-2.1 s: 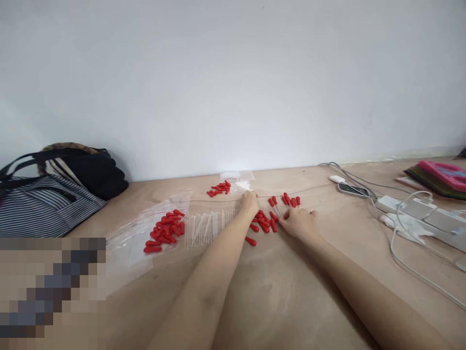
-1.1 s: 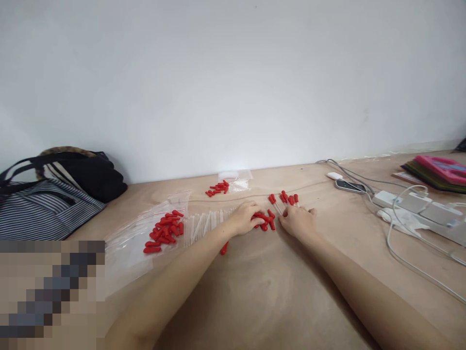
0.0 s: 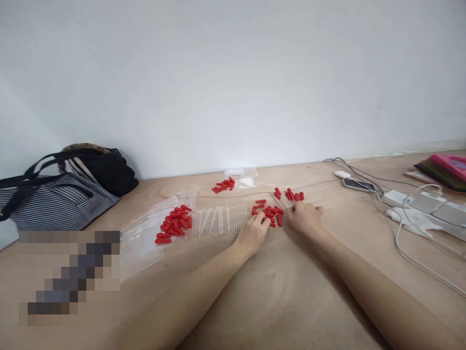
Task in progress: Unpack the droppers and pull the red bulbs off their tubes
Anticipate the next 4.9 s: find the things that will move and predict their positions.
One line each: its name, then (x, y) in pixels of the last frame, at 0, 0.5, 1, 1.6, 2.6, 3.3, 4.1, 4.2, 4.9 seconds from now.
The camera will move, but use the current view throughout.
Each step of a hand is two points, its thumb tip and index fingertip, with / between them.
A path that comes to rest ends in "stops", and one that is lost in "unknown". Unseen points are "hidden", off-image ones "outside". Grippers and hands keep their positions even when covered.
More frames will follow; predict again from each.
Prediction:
clear dropper with red bulb: (280, 199) (245, 206) (238, 241) (216, 234) (212, 218) hidden hidden hidden hidden
clear dropper with red bulb: (282, 196) (282, 196) (282, 196) (282, 196) (282, 196) (282, 196) (273, 198) (274, 193) (242, 238)
left hand: (265, 226)/(269, 228) (253, 220)/(260, 221) (226, 246)/(230, 245) (211, 236)/(214, 242) (210, 225)/(213, 225) (234, 254)/(236, 259) (234, 253)/(235, 258) (235, 247)/(237, 252) (229, 243)/(232, 244)
right hand: (292, 209)/(293, 213) (257, 227)/(259, 233) (248, 240)/(243, 235) (264, 229)/(259, 231) (294, 202)/(295, 203) (291, 211)/(294, 216) (298, 208)/(293, 208) (295, 204)/(293, 206) (251, 245)/(246, 227)

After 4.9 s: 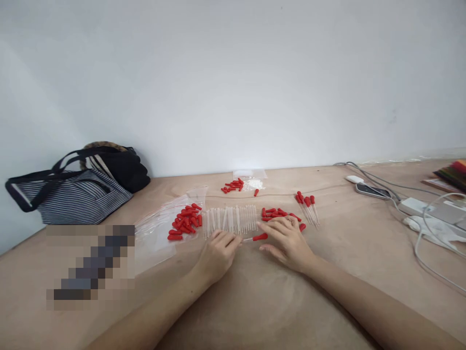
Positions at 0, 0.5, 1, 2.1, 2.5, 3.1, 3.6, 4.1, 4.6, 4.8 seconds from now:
clear dropper with red bulb: (253, 238) (251, 248) (215, 212) hidden hidden hidden hidden hidden hidden hidden
clear dropper with red bulb: (301, 205) (301, 205) (301, 205) (301, 205) (301, 205) (301, 202) (297, 203) (248, 221) (250, 240) (250, 243)
left hand: (240, 242)/(243, 243) (241, 247)/(239, 254) (211, 215)/(216, 213) (226, 231)/(224, 229) (233, 251)/(234, 254) (235, 249)/(236, 252) (235, 249)/(236, 254) (251, 229)/(254, 228) (242, 243)/(246, 244) (245, 242)/(248, 244)
right hand: (262, 245)/(258, 227) (262, 246)/(260, 251) (291, 223)/(288, 223) (265, 198)/(262, 197) (262, 192)/(261, 193) (303, 204)/(303, 206) (299, 204)/(307, 215) (251, 240)/(259, 256) (255, 252)/(251, 236) (254, 244)/(251, 243)

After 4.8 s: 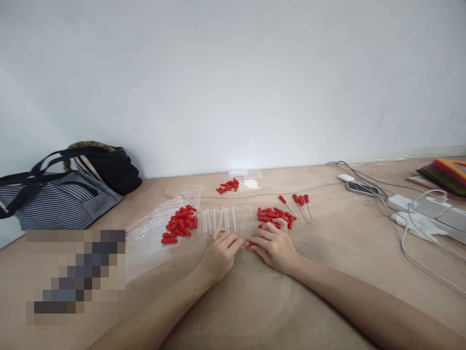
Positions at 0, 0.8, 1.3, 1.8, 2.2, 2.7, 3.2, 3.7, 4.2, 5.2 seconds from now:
clear dropper with red bulb: (247, 244) (223, 218) (214, 213) hidden hidden hidden hidden hidden hidden hidden
clear dropper with red bulb: (287, 205) (287, 205) (287, 205) (287, 205) (282, 199) (255, 230) (253, 246) (236, 218) hidden hidden
left hand: (241, 243)/(245, 245) (218, 223)/(225, 220) (213, 216)/(212, 211) (214, 213)/(209, 210) (240, 225)/(243, 227) (249, 233)/(250, 235) (247, 245)/(244, 251) (233, 213)/(237, 213) (240, 211)/(242, 211) (237, 261)/(244, 259)
right hand: (250, 244)/(248, 243) (277, 216)/(277, 215) (305, 199)/(305, 204) (290, 208)/(296, 212) (282, 205)/(289, 216) (261, 235)/(262, 223) (257, 248)/(257, 251) (274, 219)/(270, 218) (279, 212)/(278, 212) (297, 207)/(304, 217)

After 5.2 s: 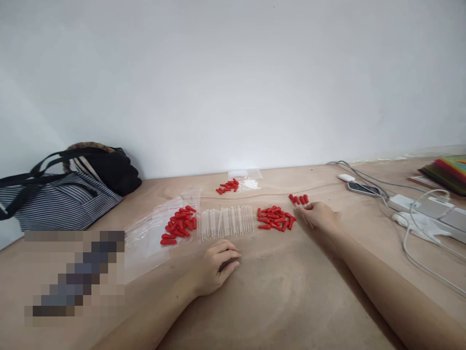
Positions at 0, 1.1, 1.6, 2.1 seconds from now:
clear dropper with red bulb: (295, 203) (247, 250) (243, 252) (207, 216)
left hand: (236, 262)/(243, 260) (245, 251)/(245, 251) (246, 251)/(242, 256) (207, 217)/(212, 214)
right hand: (297, 207)/(305, 218) (250, 252)/(247, 249) (256, 251)/(255, 255) (269, 217)/(269, 217)

